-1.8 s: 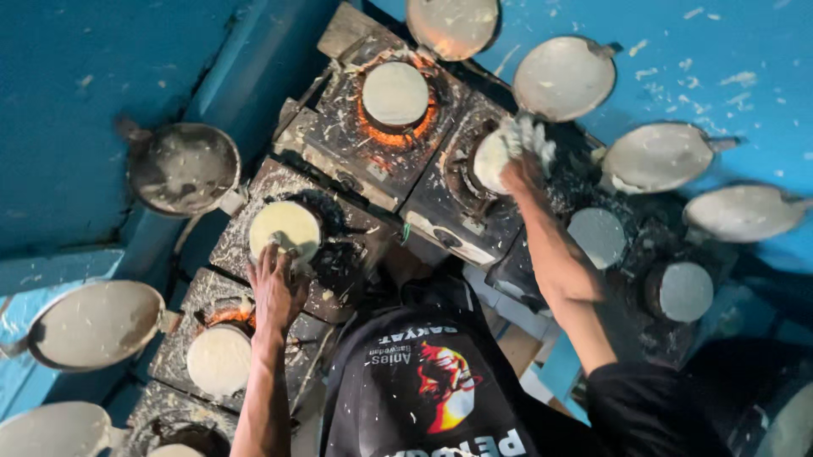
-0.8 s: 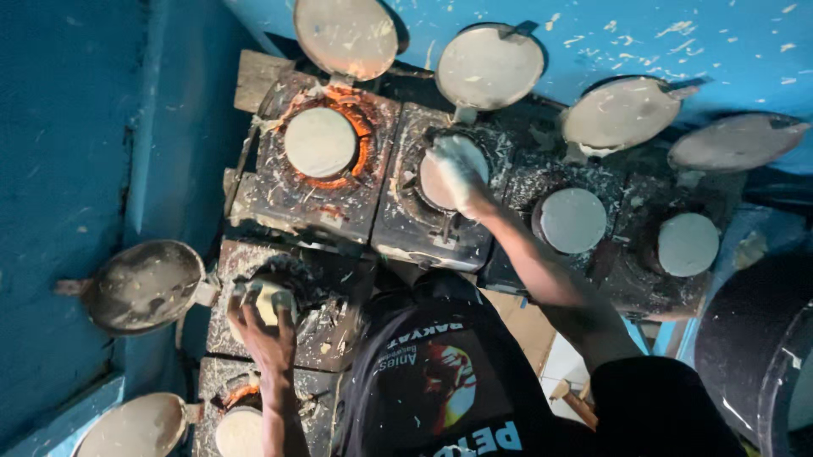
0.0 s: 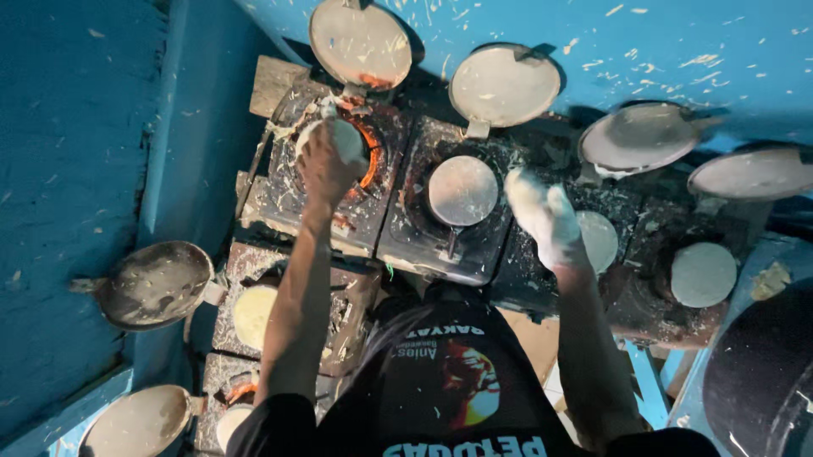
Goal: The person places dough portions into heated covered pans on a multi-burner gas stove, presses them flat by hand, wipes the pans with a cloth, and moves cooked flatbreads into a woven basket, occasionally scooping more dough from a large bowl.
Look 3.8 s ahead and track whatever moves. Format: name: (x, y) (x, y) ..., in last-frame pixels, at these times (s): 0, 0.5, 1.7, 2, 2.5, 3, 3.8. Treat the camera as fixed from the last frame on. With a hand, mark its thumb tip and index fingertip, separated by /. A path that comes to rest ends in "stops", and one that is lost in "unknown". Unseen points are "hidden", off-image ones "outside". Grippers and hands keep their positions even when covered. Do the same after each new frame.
lump of sticky white dough: (536, 209) (483, 219) (345, 144) (327, 128) (326, 134) (289, 195) (352, 253)
stack of thin pale yellow flatbreads: (257, 316) (257, 316) (257, 316) (257, 316) (257, 316) (257, 316) (232, 325)
thin round white flatbread: (333, 145) (287, 163) hidden hidden hidden hidden hidden
left hand: (360, 157)/(323, 104) (273, 169)/(264, 146) (301, 341)/(268, 325) (306, 331)/(275, 320) (291, 330)/(275, 316) (292, 328)/(271, 317) (228, 344)/(224, 330)
right hand: (569, 183)/(527, 188) (513, 174)/(478, 174) (356, 171)/(348, 149) (330, 156)/(320, 132) (333, 143)/(336, 126) (295, 207)/(301, 192) (340, 214)/(320, 232)

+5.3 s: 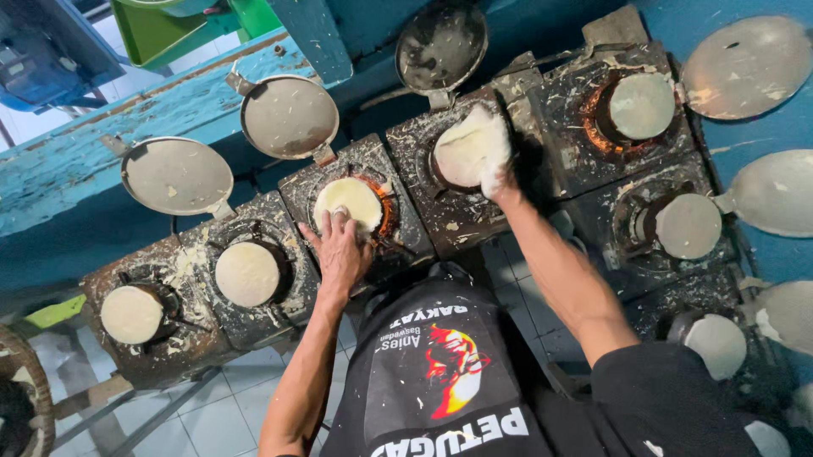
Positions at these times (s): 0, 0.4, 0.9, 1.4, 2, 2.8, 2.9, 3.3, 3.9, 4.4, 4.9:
lump of sticky white dough: (475, 147) (474, 139) (553, 102) (534, 167) (434, 205) (351, 202) (348, 193) (361, 200) (344, 205) (379, 175) (424, 194)
stack of thin pale yellow flatbreads: (347, 207) (347, 207) (345, 206) (342, 203) (210, 229) (240, 270) stops
left hand: (366, 244)/(352, 220) (369, 239)/(352, 222) (370, 225)/(354, 214) (371, 222)/(350, 212) (217, 267)/(213, 251) (263, 307)/(258, 282) (262, 303)/(258, 279) (262, 298)/(255, 280) (273, 285)/(258, 274) (265, 277)/(256, 271) (287, 269)/(251, 262)
right hand: (456, 150)/(464, 118) (449, 140)/(460, 112) (541, 85)/(533, 84) (559, 127)/(524, 140) (426, 190)/(415, 189) (337, 203)/(330, 175) (327, 204)/(324, 175) (346, 199)/(348, 172) (332, 198)/(323, 180) (378, 160)/(372, 149) (433, 163)/(405, 172)

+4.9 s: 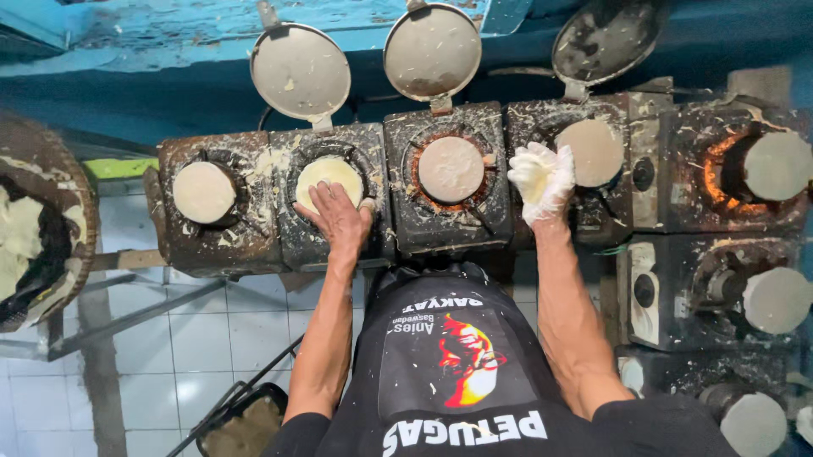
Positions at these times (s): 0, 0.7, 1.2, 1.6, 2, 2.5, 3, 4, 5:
lump of sticky white dough: (540, 178) (512, 196) (459, 201) (372, 201) (334, 195) (323, 196) (332, 186) (380, 176) (390, 210)
stack of thin pale yellow flatbreads: (329, 184) (326, 179) (172, 153) (197, 191) (201, 190) (201, 190) (201, 190) (202, 189) (197, 185)
left hand: (364, 205)/(333, 185) (342, 201)/(330, 189) (190, 188)/(181, 171) (210, 225)/(208, 209) (219, 232)/(217, 202) (224, 227)/(219, 198) (229, 219)/(221, 198) (235, 207)/(222, 197) (222, 197)/(208, 187)
right hand: (566, 149)/(529, 149) (531, 166)/(495, 166) (459, 169)/(444, 161) (363, 181)/(352, 187) (310, 211)/(313, 187) (293, 213)/(298, 181) (323, 176)/(326, 158) (400, 135)/(374, 145) (395, 180)/(363, 181)

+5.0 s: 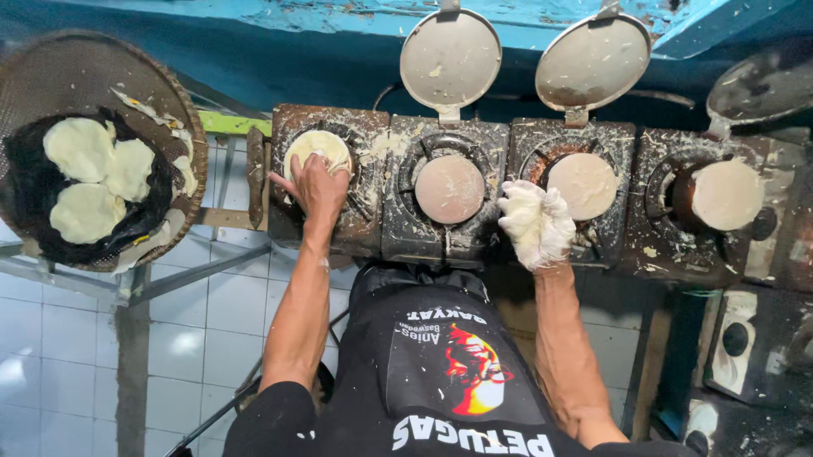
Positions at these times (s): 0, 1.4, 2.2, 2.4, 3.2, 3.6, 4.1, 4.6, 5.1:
lump of sticky white dough: (536, 222) (326, 210) (387, 204) (370, 178) (319, 171) (295, 161) (362, 235) (487, 376) outside
stack of thin pale yellow flatbreads: (316, 156) (141, 168) (141, 175) (141, 175) (141, 175) (141, 175) (141, 175) hidden hidden
left hand: (338, 173)/(324, 160) (128, 184)/(96, 173) (201, 192)/(169, 166) (192, 189)/(173, 167) (261, 181)/(297, 177) (260, 186)/(292, 181) (261, 190)/(288, 186) (381, 276)/(396, 262) (532, 386)/(543, 386)
right hand: (553, 193)/(510, 186) (342, 186)/(317, 176) (385, 165)/(383, 161) (362, 168)/(362, 160) (294, 183)/(303, 156) (279, 169)/(286, 143) (374, 219)/(355, 212) (508, 370)/(473, 351) outside

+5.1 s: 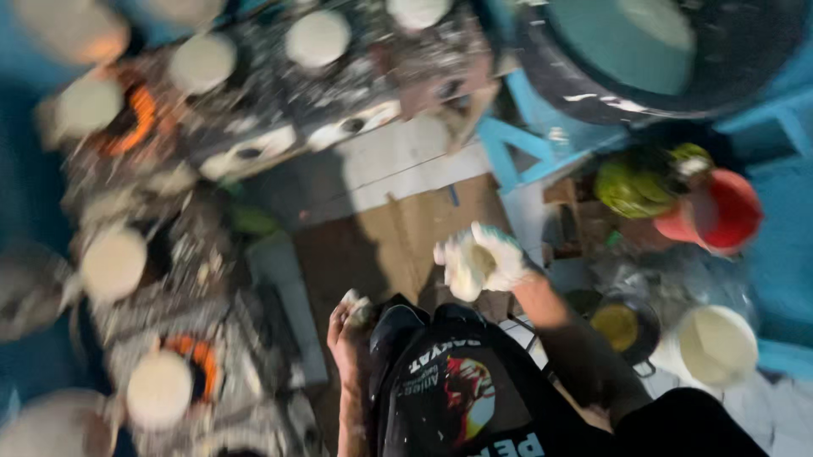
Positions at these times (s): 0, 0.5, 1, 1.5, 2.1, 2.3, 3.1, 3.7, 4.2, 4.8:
lump of sticky white dough: (475, 263) (561, 112) hidden hidden hidden hidden (672, 19) (698, 27) (649, 27) (625, 43)
left hand: (356, 313)/(352, 300) (407, 150)/(413, 143) outside outside outside outside outside outside outside (410, 27)/(385, 7)
right hand: (479, 232)/(450, 242) (608, 84)/(558, 81) (620, 61)/(632, 70) (638, 30)/(656, 30) (589, 88)/(594, 90) (611, 84)/(616, 86) (697, 41)/(686, 32) (711, 8)/(707, 11) (682, 8)/(662, 3) (646, 25)/(624, 31)

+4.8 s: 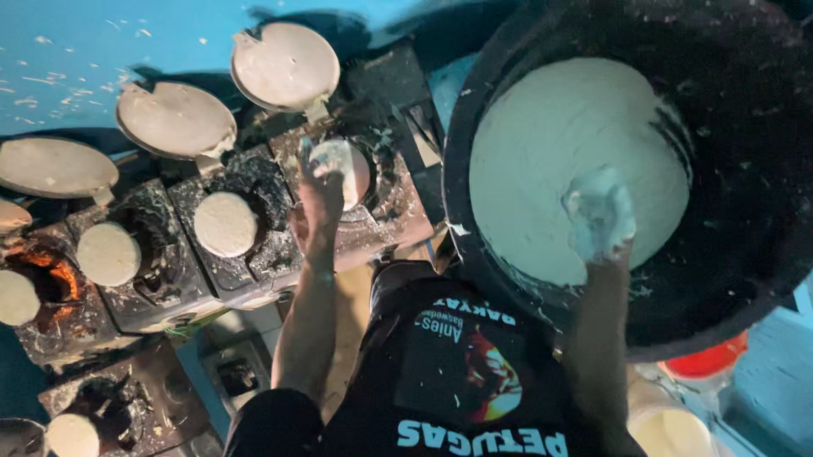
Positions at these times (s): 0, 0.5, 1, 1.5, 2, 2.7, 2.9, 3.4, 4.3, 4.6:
lump of sticky white dough: (597, 213) (604, 240) (404, 188) (349, 168) (360, 154) (345, 166) (365, 142) (393, 140) (344, 229) (241, 232)
thin round white flatbread: (335, 170) (338, 167) (181, 172) (221, 221) (219, 220) (219, 220) (219, 220) (219, 220) (168, 216) (61, 245)
left hand: (336, 180)/(307, 149) (340, 197)/(339, 171) (199, 202)/(192, 189) (242, 250)/(236, 235) (267, 246)/(243, 222) (273, 228)/(240, 213) (262, 220)/(235, 212) (246, 261)/(239, 228) (162, 241)/(159, 231) (77, 270)/(67, 251)
right hand: (625, 201)/(599, 192) (654, 223)/(611, 199) (389, 214)/(385, 194) (345, 195)/(334, 183) (360, 161)/(354, 145) (347, 182)/(339, 166) (347, 158)/(345, 140) (385, 134)/(380, 126) (339, 207)/(328, 202) (240, 246)/(234, 227)

